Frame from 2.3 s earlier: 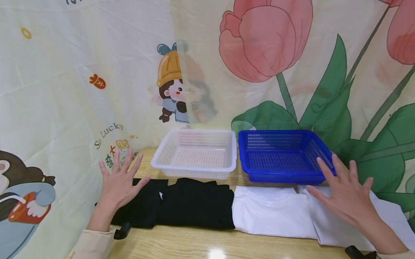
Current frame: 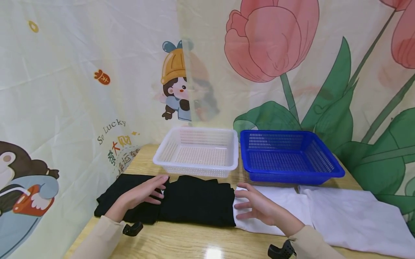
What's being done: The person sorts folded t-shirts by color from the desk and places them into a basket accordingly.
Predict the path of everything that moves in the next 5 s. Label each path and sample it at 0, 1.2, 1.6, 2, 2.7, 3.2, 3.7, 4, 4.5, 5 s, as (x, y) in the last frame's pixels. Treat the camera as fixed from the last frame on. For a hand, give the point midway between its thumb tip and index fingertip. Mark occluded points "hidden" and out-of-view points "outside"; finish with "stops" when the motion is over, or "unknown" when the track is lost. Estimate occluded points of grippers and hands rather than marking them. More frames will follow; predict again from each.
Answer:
folded black t-shirt: (197, 201) (197, 201) (197, 199) (196, 199) (195, 194) (195, 182) (195, 152) (196, 143) (195, 147) (195, 149)
left hand: (165, 178) (172, 187) (174, 190) (177, 193) (175, 188) (169, 175) (174, 145) (176, 136) (178, 140) (178, 143)
right hand: (235, 190) (222, 192) (217, 194) (211, 195) (212, 190) (213, 176) (214, 147) (213, 139) (212, 142) (211, 148)

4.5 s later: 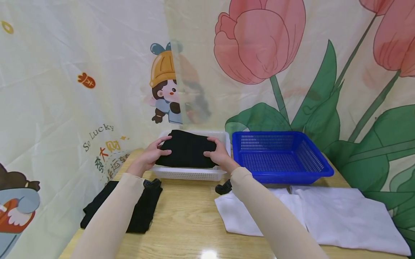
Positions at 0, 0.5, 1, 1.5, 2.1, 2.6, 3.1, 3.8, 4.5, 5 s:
folded black t-shirt: (187, 150) (187, 153) (188, 154) (188, 157) (190, 160) stops
folded black t-shirt: (124, 206) (124, 206) (124, 206) (124, 206) (124, 206) (124, 206) (124, 206) (128, 207) (141, 209) (143, 212)
left hand: (169, 144) (170, 147) (170, 147) (173, 151) (164, 147) (133, 160) (109, 181) (109, 192) (121, 200) (125, 201)
right hand: (204, 145) (204, 151) (205, 151) (206, 153) (201, 147) (192, 165) (180, 192) (176, 201) (171, 199) (168, 200)

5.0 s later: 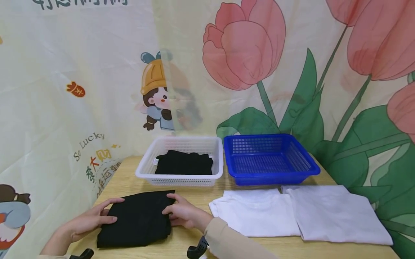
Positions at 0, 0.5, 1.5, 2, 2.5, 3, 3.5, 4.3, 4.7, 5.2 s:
folded black t-shirt: (137, 219) (146, 218) (165, 173) (182, 156) (184, 157) (184, 158) stops
left hand: (118, 209) (128, 208) (142, 160) (158, 145) (164, 146) (166, 149) (166, 153) (162, 155) (161, 150) (181, 170)
right hand: (162, 205) (165, 208) (186, 165) (199, 149) (201, 151) (199, 152) (198, 156) (197, 156) (207, 151) (254, 166)

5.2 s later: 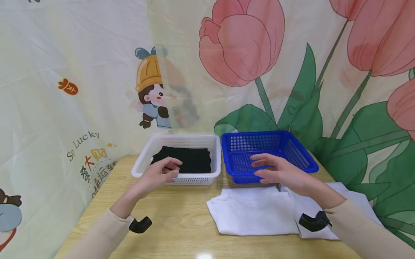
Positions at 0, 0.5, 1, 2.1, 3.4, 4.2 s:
folded white t-shirt: (253, 211) (253, 211) (252, 211) (247, 211) (286, 185) (273, 153)
left hand: (178, 170) (204, 201) (213, 206) (223, 206) (256, 187) (251, 154)
right hand: (253, 165) (286, 192) (285, 199) (263, 204) (309, 174) (290, 144)

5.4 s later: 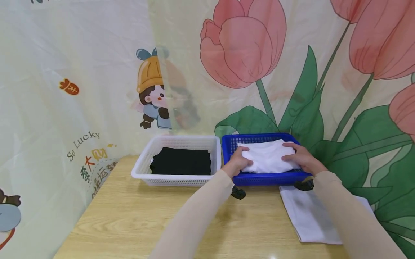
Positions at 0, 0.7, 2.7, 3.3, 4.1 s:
folded white t-shirt: (267, 158) (265, 163) (261, 164) stops
folded pale white t-shirt: (326, 214) (326, 214) (320, 214) (319, 216) (314, 216)
left hand: (250, 157) (248, 158) (285, 205) (290, 207) (287, 211)
right hand: (282, 152) (283, 154) (341, 201) unknown

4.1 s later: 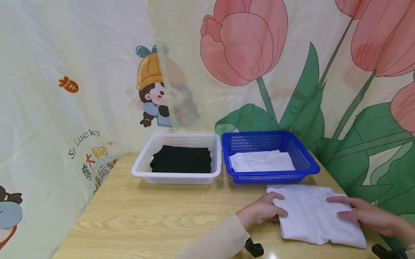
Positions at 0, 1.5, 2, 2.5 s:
folded pale white t-shirt: (314, 214) (317, 192) (291, 157) (272, 148)
left hand: (287, 209) (284, 183) (263, 152) (249, 144)
right hand: (332, 207) (332, 174) (307, 146) (287, 138)

